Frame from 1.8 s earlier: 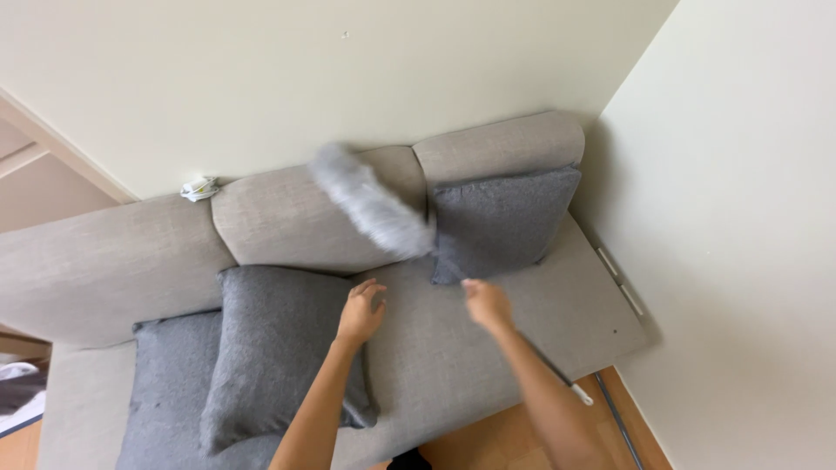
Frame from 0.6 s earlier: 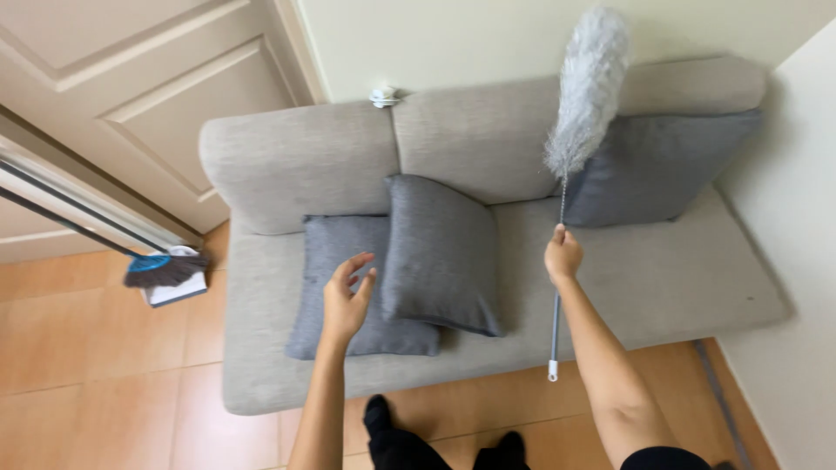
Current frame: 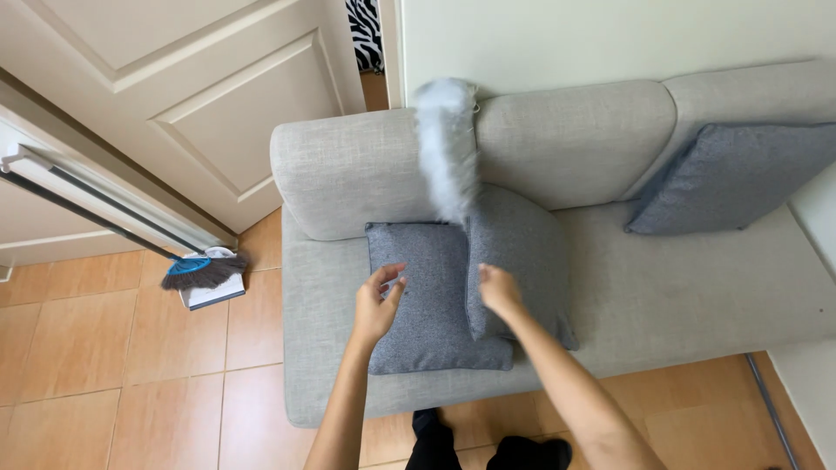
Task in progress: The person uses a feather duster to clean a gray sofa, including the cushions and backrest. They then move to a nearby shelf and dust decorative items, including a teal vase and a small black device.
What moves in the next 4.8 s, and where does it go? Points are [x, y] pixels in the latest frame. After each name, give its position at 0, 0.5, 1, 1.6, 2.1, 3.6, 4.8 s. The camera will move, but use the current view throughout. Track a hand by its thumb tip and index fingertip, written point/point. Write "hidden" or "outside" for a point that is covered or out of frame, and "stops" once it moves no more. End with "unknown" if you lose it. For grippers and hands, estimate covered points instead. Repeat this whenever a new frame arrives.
gray feather duster: [455, 196] [465, 187] [452, 181] [469, 276] [368, 332] [308, 298] [216, 221]
beige paneled door with metal knob: [209, 85] [209, 85] [209, 85] [209, 85] [209, 85] [209, 85] [172, 131]
left hand: [403, 278]/[403, 267] [414, 280]/[415, 269] [387, 289]/[390, 282] [408, 345]/[408, 331] [309, 415]/[310, 403] [270, 288]/[276, 278] [255, 73]/[244, 45]
right hand: [482, 263]/[483, 278] [492, 263]/[491, 264] [476, 255]/[476, 259] [492, 352]/[496, 356] [415, 409]/[418, 412] [336, 298]/[338, 299] [242, 214]/[248, 210]

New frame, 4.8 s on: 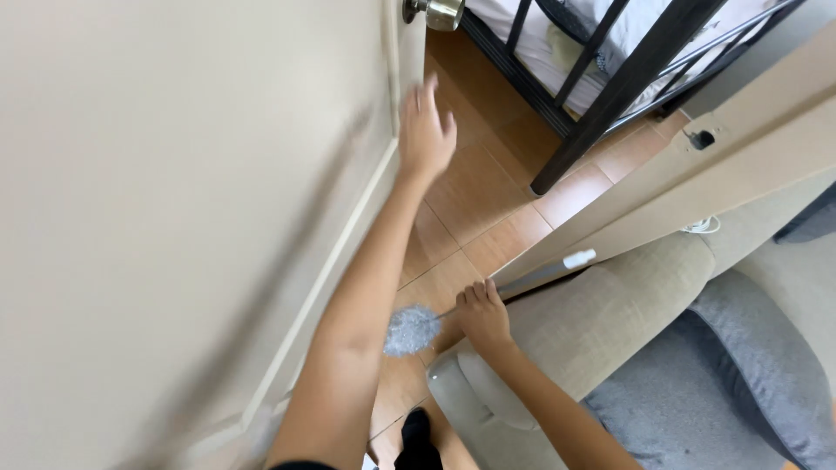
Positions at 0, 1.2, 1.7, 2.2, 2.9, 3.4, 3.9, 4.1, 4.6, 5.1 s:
gray feather duster: [428, 322] [542, 278] [600, 288] [547, 310] [482, 291] [499, 303] [540, 350] [594, 372] [562, 459] [506, 449]
beige paneled door with metal knob: [209, 196] [357, 100] [369, 100] [379, 262] stops
left hand: [448, 114]/[431, 75] [668, 83]/[679, 32] [696, 91]/[711, 46] [679, 101]/[698, 38] [442, 319]/[433, 306] [439, 393]/[434, 380] [494, 434]/[488, 422] [520, 451]/[515, 438] outside outside
right hand: [464, 304]/[466, 296] [559, 294]/[561, 281] [545, 311]/[544, 305] [585, 313]/[586, 304] [547, 339]/[550, 337] [543, 380]/[543, 378] [601, 439]/[601, 435] [636, 465]/[634, 466] outside outside/[572, 469]

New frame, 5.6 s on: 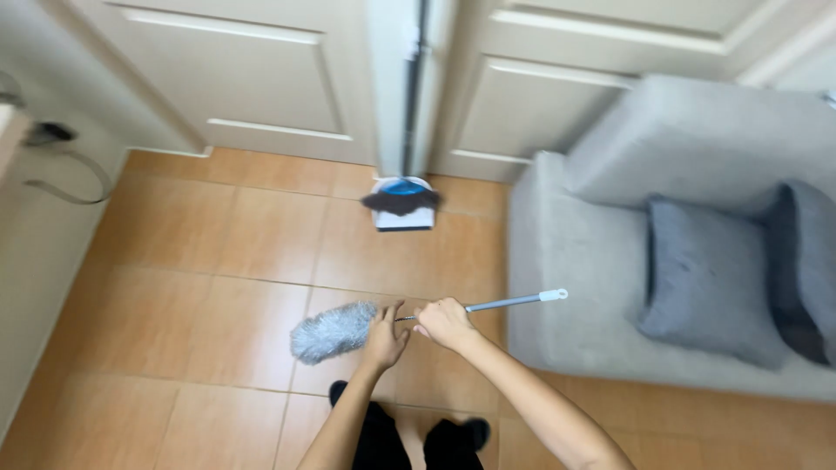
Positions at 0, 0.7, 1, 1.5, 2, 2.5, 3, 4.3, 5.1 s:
gray feather duster: [366, 321] [288, 298] [327, 282] [153, 277] [127, 202] outside outside outside outside
left hand: [406, 330]/[401, 301] [333, 287]/[334, 289] [384, 292]/[384, 288] [269, 280]/[260, 276] [119, 270]/[105, 257] [21, 273]/[14, 268] [13, 278]/[13, 273] outside outside
right hand: [418, 328]/[426, 320] [374, 266]/[379, 270] [383, 291]/[394, 287] [288, 286]/[287, 278] [241, 229]/[242, 229] [64, 156]/[72, 153] [52, 194]/[57, 187] [31, 172]/[41, 168] [47, 159]/[60, 156]

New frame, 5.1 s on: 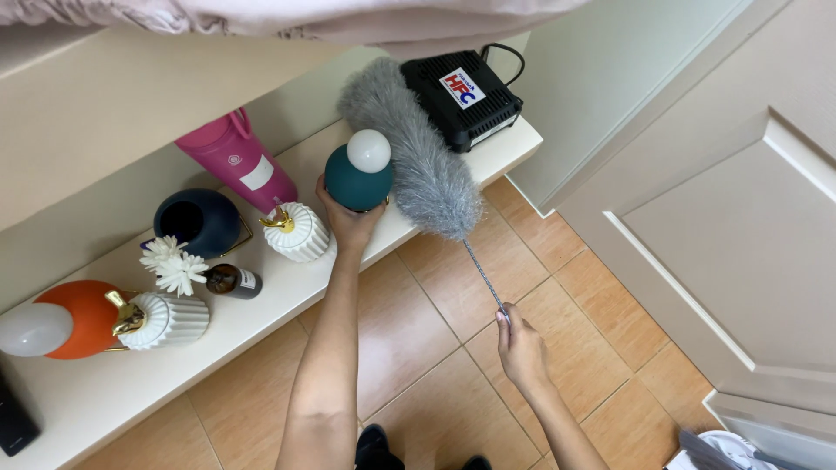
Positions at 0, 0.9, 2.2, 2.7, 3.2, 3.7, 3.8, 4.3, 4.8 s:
gray feather duster: [438, 193] [441, 189] [444, 221] [509, 250] [528, 268] [499, 274] [473, 298] [426, 289] [507, 298]
teal vase with white bulb top: [359, 174] [359, 177] [378, 285] [389, 281] [402, 281] [390, 276] [387, 271] [370, 255] [336, 229]
left hand: [385, 201]/[323, 170] [395, 195]/[323, 166] [418, 306]/[336, 274] [427, 300]/[344, 267] [437, 301]/[357, 265] [427, 289]/[342, 259] [424, 285]/[340, 256] [413, 262]/[324, 240] [383, 231]/[299, 212]
right hand: [498, 315]/[502, 309] [506, 311]/[510, 305] [527, 328]/[527, 318] [576, 366]/[579, 358] [592, 387]/[593, 380] [552, 404]/[552, 395] [544, 422]/[545, 412] [504, 369]/[504, 358] [590, 413]/[590, 403]

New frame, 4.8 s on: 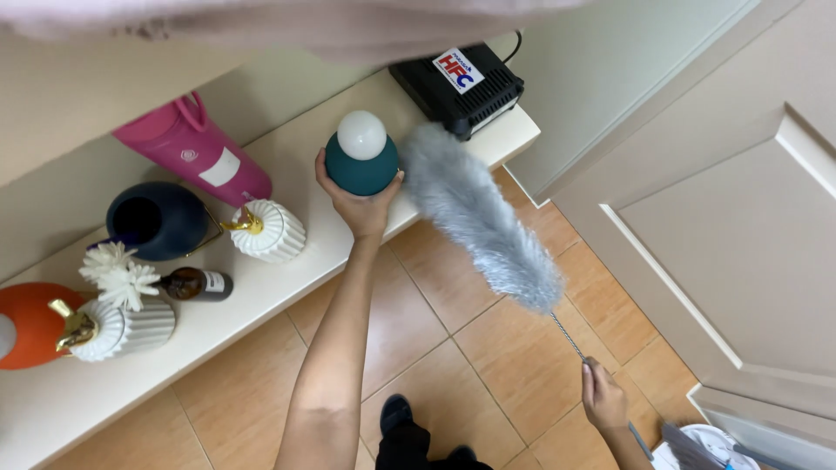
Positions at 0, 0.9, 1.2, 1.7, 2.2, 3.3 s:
gray feather duster: [512, 258] [533, 270] [539, 273] [543, 276] [555, 286] [582, 278]
teal vase with white bulb top: [362, 157] [380, 176] [376, 174] [367, 171] [357, 168] [357, 168]
left hand: [401, 174]/[323, 149] [395, 167]/[335, 148] [408, 172]/[346, 156] [415, 178]/[346, 165] [456, 168]/[445, 121] [441, 202]/[433, 161]
right hand: [585, 366]/[586, 358] [613, 378]/[613, 370] [612, 386]/[613, 378] [615, 390]/[616, 382] [632, 406]/[630, 401] [623, 414]/[623, 408]

